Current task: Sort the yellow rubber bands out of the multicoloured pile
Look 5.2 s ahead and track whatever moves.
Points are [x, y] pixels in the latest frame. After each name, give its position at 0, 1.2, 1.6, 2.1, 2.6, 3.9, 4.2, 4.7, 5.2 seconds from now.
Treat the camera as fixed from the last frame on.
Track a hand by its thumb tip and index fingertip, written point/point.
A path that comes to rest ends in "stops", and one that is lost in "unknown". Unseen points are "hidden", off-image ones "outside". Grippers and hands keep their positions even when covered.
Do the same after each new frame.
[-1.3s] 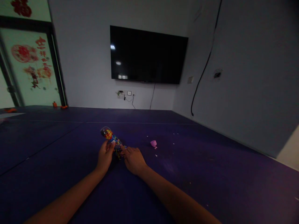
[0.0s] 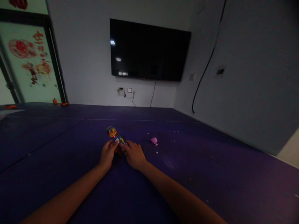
clear plastic bottle: [116, 138] [116, 134] [115, 134] [113, 134] [113, 135] [118, 137] [114, 135] [115, 134] [109, 133]
bunch of multicoloured rubber bands: [118, 141] [121, 146] [123, 148] [121, 147] [120, 145] [120, 143] [120, 146] [123, 149] [121, 148]
left hand: [119, 141]/[118, 140] [119, 141]/[117, 136] [118, 141]/[116, 136] [117, 140]/[115, 137] [118, 140]/[117, 138] [122, 141]/[120, 139] [119, 140]/[117, 138] [118, 140]/[115, 135] [115, 138]/[112, 135]
right hand: [127, 154]/[121, 146] [129, 153]/[126, 154] [135, 147]/[131, 148] [132, 149]/[128, 149] [129, 152]/[125, 150] [127, 153]/[123, 146] [130, 149]/[126, 147] [133, 147]/[128, 149] [132, 147]/[127, 149]

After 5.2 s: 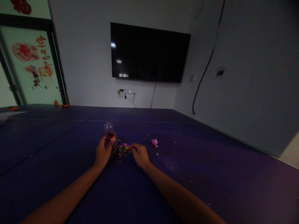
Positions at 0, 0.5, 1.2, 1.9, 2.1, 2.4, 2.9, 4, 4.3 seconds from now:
right hand: [132, 149]/[128, 151] [125, 159]/[122, 161] [134, 149]/[131, 149] [130, 153]/[127, 155] [131, 151]/[130, 153] [132, 150]/[131, 152] [132, 151]/[130, 154] [130, 153]/[128, 155] [130, 153]/[127, 155]

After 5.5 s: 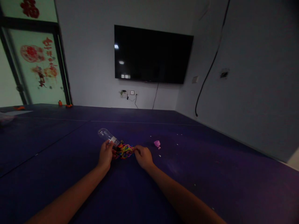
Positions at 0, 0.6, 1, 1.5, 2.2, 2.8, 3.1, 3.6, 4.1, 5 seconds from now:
clear plastic bottle: [109, 138] [110, 135] [112, 136] [105, 136] [123, 141] [153, 130] [153, 137] stops
bunch of multicoloured rubber bands: [123, 151] [121, 152] [122, 150] [121, 151] [123, 151] [124, 150] [127, 150] [126, 150] [133, 147] [130, 147]
left hand: [113, 142]/[111, 141] [113, 140]/[111, 136] [115, 141]/[113, 137] [109, 140]/[106, 138] [126, 149]/[123, 141] [108, 142]/[108, 141] [121, 145]/[114, 141] [130, 157]/[115, 143] [137, 149]/[127, 139] [131, 153]/[127, 140]
right hand: [136, 151]/[132, 153] [129, 155]/[124, 151] [125, 159]/[122, 152] [129, 153]/[127, 155] [128, 154]/[128, 139] [153, 130]/[156, 126] [152, 134]/[155, 127] [153, 136]/[152, 127] [143, 141]/[139, 136] [137, 153]/[131, 153]

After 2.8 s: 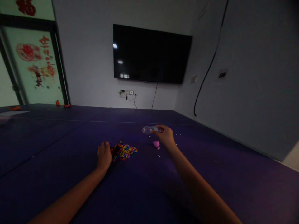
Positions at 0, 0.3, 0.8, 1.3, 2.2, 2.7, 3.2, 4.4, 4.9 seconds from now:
clear plastic bottle: [152, 130] [152, 138] stops
bunch of multicoloured rubber bands: [123, 151] [126, 151] [126, 150] [132, 147] [129, 147] [128, 146] [129, 146] stops
left hand: [107, 143]/[107, 142] [120, 146]/[113, 142] [129, 158]/[114, 144] [136, 149]/[126, 139] [131, 154]/[126, 141] [120, 140]/[119, 138] [125, 154]/[125, 143] [124, 146]/[121, 136] [121, 154]/[123, 155]
right hand: [152, 130]/[155, 126] [152, 134]/[154, 127] [152, 136]/[152, 127] [142, 141]/[138, 137] [136, 154]/[131, 153] [137, 153]/[131, 153] [139, 151]/[135, 153] [141, 148]/[134, 143] [136, 160]/[132, 157]

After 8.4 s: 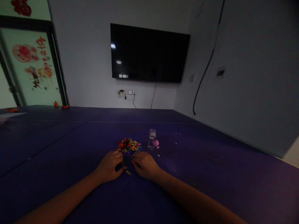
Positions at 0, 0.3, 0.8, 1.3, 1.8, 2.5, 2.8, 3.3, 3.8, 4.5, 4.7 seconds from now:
left hand: [127, 166]/[122, 167] [124, 165]/[122, 168] [127, 166]/[125, 170] [126, 163]/[127, 165] [125, 161]/[126, 164] [125, 160]/[126, 155] [126, 162]/[126, 164] [125, 164]/[126, 166] [125, 163]/[126, 166] [128, 166]/[127, 170] [125, 161]/[126, 163]
right hand: [134, 164]/[131, 165] [135, 165]/[134, 167] [133, 162]/[130, 162] [138, 156]/[135, 153] [138, 155]/[134, 151] [135, 159]/[129, 155] [130, 170]/[124, 167] [140, 154]/[136, 154] [139, 155]/[135, 152] [140, 152]/[135, 151] [136, 157]/[131, 157]

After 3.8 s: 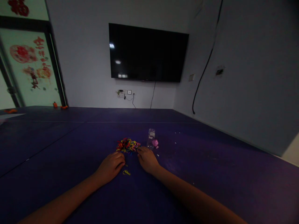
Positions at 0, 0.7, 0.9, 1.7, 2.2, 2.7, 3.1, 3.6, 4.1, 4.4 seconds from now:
left hand: [124, 163]/[125, 166] [127, 166]/[126, 170] [124, 161]/[126, 163] [123, 159]/[125, 151] [124, 160]/[125, 152] [123, 160]/[126, 153] [123, 160]/[126, 150] [116, 149]/[121, 146] [117, 149]/[121, 145] [118, 151]/[122, 150]
right hand: [139, 155]/[135, 152] [139, 152]/[135, 151] [136, 157]/[131, 157] [128, 175]/[127, 173] [128, 174]/[127, 173] [127, 175]/[126, 174] [127, 173]/[126, 171] [128, 169]/[129, 170] stops

